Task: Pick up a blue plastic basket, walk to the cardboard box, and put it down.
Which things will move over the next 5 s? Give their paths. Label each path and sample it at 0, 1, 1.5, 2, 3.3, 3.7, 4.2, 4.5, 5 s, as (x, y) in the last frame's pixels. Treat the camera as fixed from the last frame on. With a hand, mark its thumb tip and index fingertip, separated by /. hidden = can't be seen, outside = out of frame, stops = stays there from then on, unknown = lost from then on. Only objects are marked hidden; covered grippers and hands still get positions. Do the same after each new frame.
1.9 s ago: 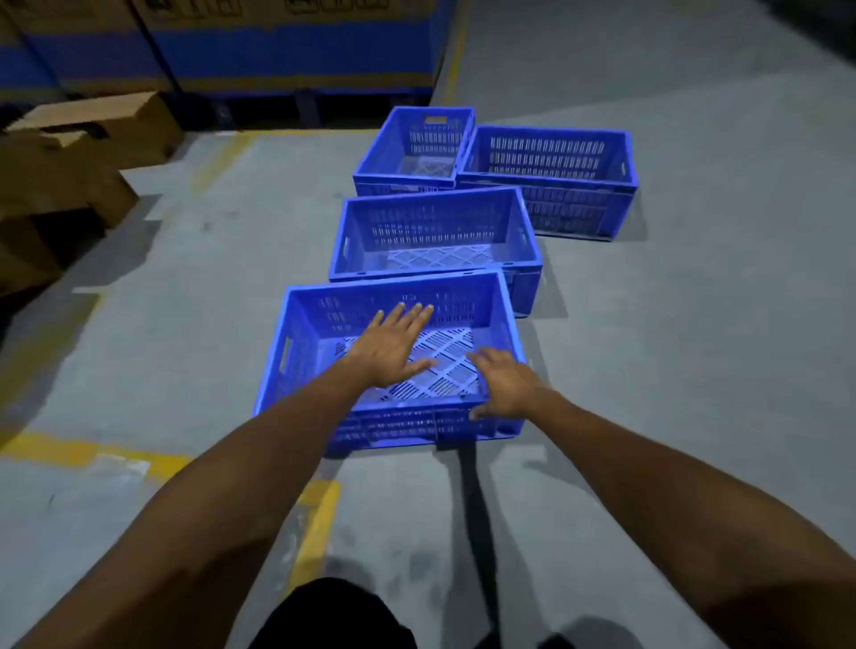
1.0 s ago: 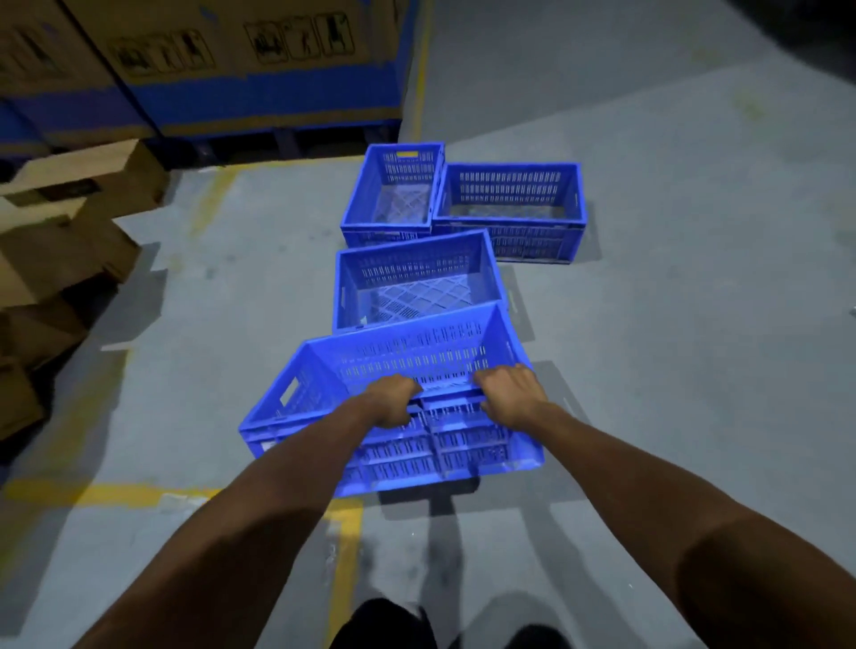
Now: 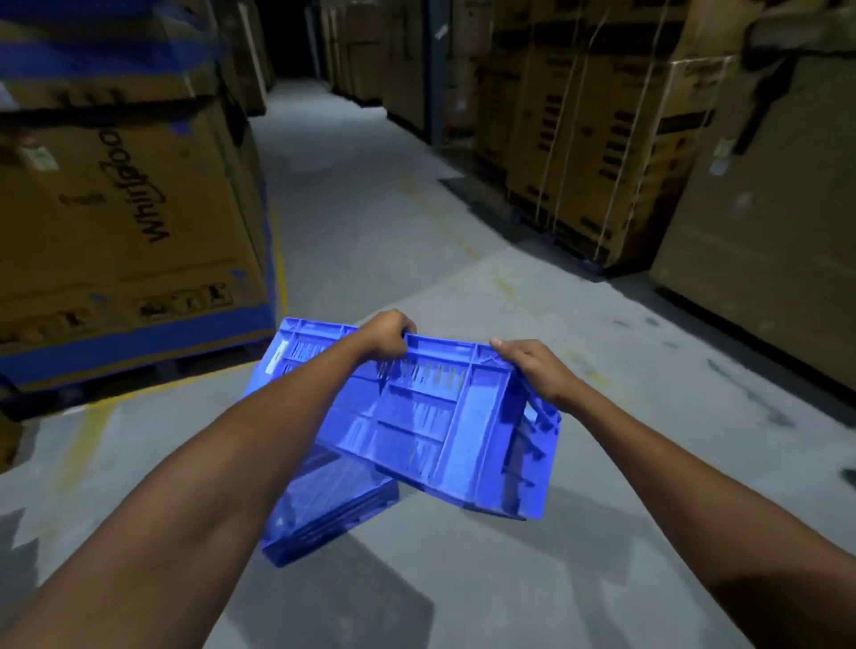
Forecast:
blue plastic basket: (408, 415) (668, 261) (694, 198) (757, 196) (702, 334) (701, 343) (701, 342) (713, 325) (713, 325)
left hand: (399, 349)/(406, 353) (696, 237)/(709, 229) (717, 184)/(724, 178) (761, 190)/(765, 186) (691, 338)/(697, 339) (698, 358)/(694, 352) (701, 354)/(697, 351) (718, 332)/(723, 323) (764, 216)/(761, 210)
right hand: (488, 339)/(509, 376) (731, 255)/(761, 243) (742, 205)/(770, 200) (791, 209)/(810, 206) (717, 357)/(723, 357) (711, 368)/(719, 369) (705, 365)/(721, 362) (715, 338)/(735, 327) (761, 233)/(790, 221)

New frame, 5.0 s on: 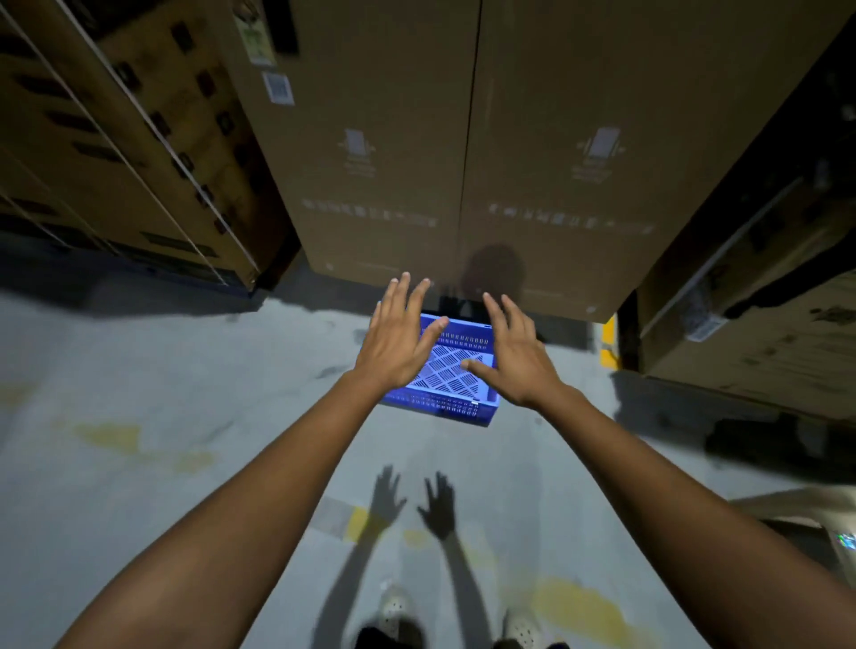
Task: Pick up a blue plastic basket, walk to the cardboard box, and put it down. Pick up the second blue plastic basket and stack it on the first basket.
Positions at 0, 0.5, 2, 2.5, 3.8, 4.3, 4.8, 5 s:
left hand: (442, 316)/(423, 280) (532, 418)/(484, 356) unknown
right hand: (459, 359)/(489, 294) (593, 442)/(639, 353) unknown

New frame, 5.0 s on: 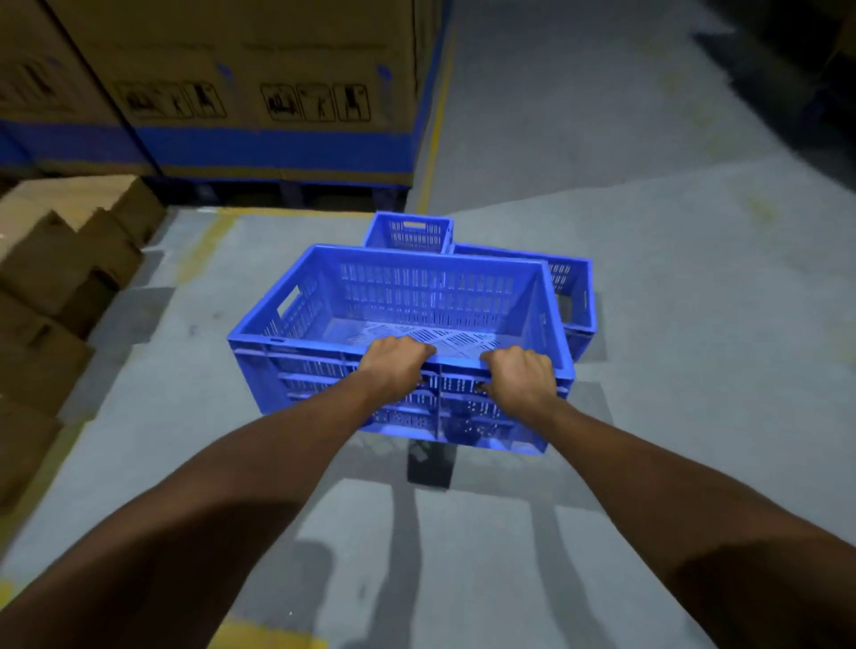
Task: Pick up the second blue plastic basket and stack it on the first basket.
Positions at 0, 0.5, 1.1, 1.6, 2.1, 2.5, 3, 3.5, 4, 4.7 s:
blue plastic basket: (405, 345) outside outside outside outside outside outside outside outside outside
left hand: (415, 370)/(424, 358) outside outside outside outside outside outside outside outside outside
right hand: (482, 384)/(494, 374) (676, 34)/outside unknown

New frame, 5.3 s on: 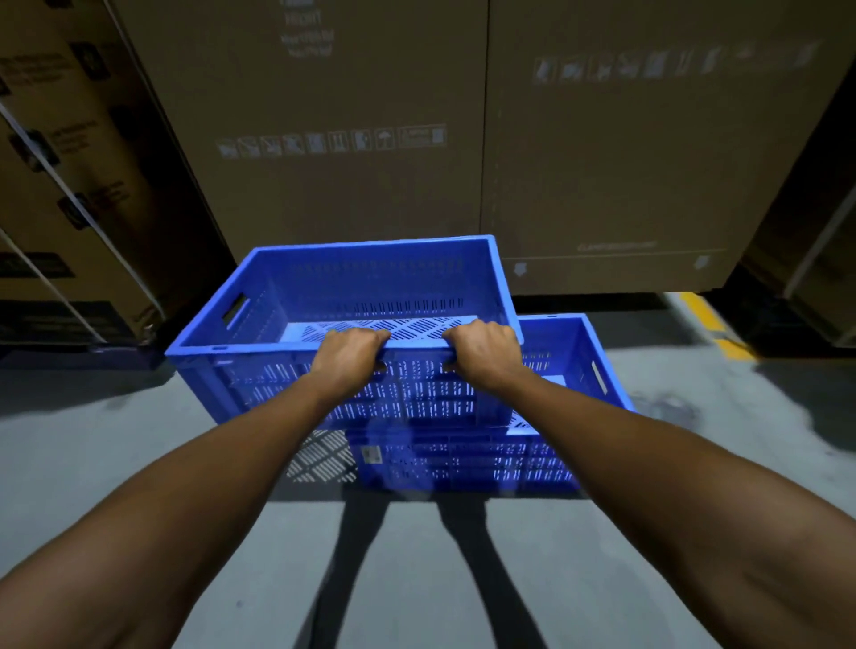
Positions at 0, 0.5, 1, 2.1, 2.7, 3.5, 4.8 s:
blue plastic basket: (354, 335) (296, 348) (364, 336) (469, 340) (476, 337) (497, 324) (497, 324)
left hand: (381, 364)/(372, 353) (323, 382)/(311, 371) (394, 367)/(386, 354) (524, 367)/(517, 352) (540, 375)/(526, 349) (391, 342)/(376, 314) unknown
right hand: (447, 358)/(455, 349) (393, 372)/(394, 361) (462, 367)/(474, 357) (588, 370)/(607, 351) (592, 371)/(609, 355) (413, 391)/(414, 321) unknown

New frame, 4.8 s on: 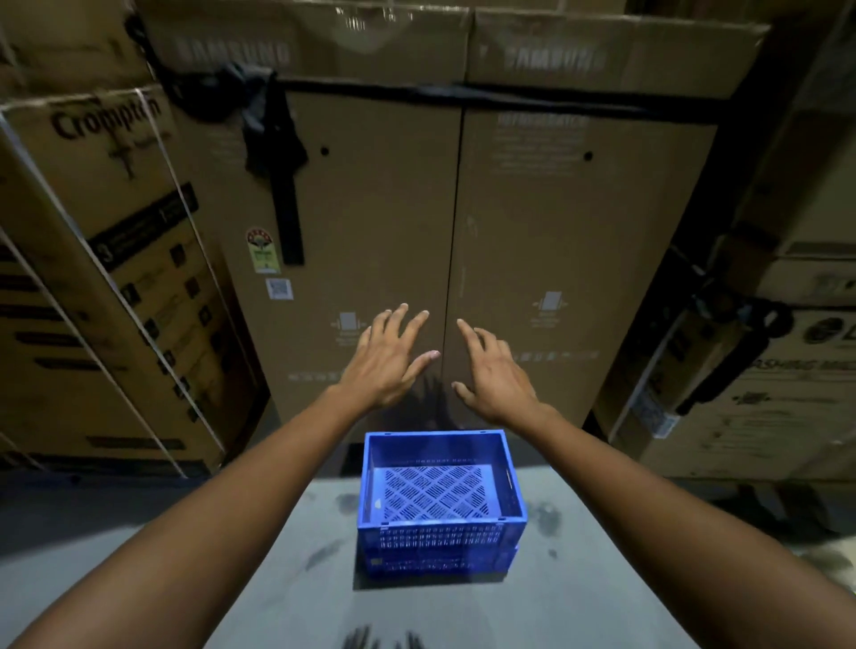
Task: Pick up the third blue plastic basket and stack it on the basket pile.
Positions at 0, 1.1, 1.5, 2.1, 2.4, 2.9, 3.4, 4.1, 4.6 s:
left hand: (434, 350)/(422, 310) outside unknown
right hand: (453, 382)/(464, 318) outside unknown

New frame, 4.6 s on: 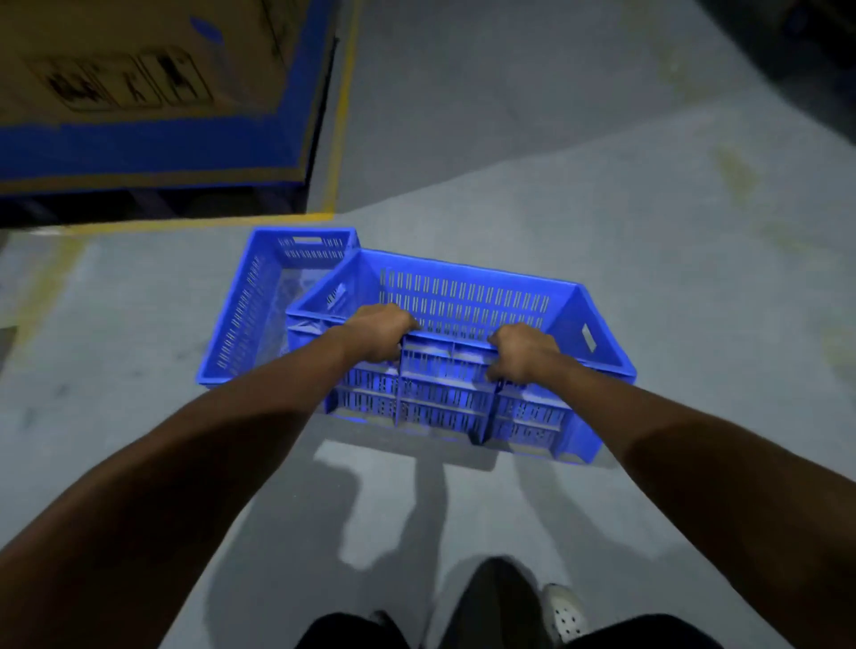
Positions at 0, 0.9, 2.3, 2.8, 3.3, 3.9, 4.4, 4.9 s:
blue plastic basket: (457, 355) outside outside outside outside outside outside outside

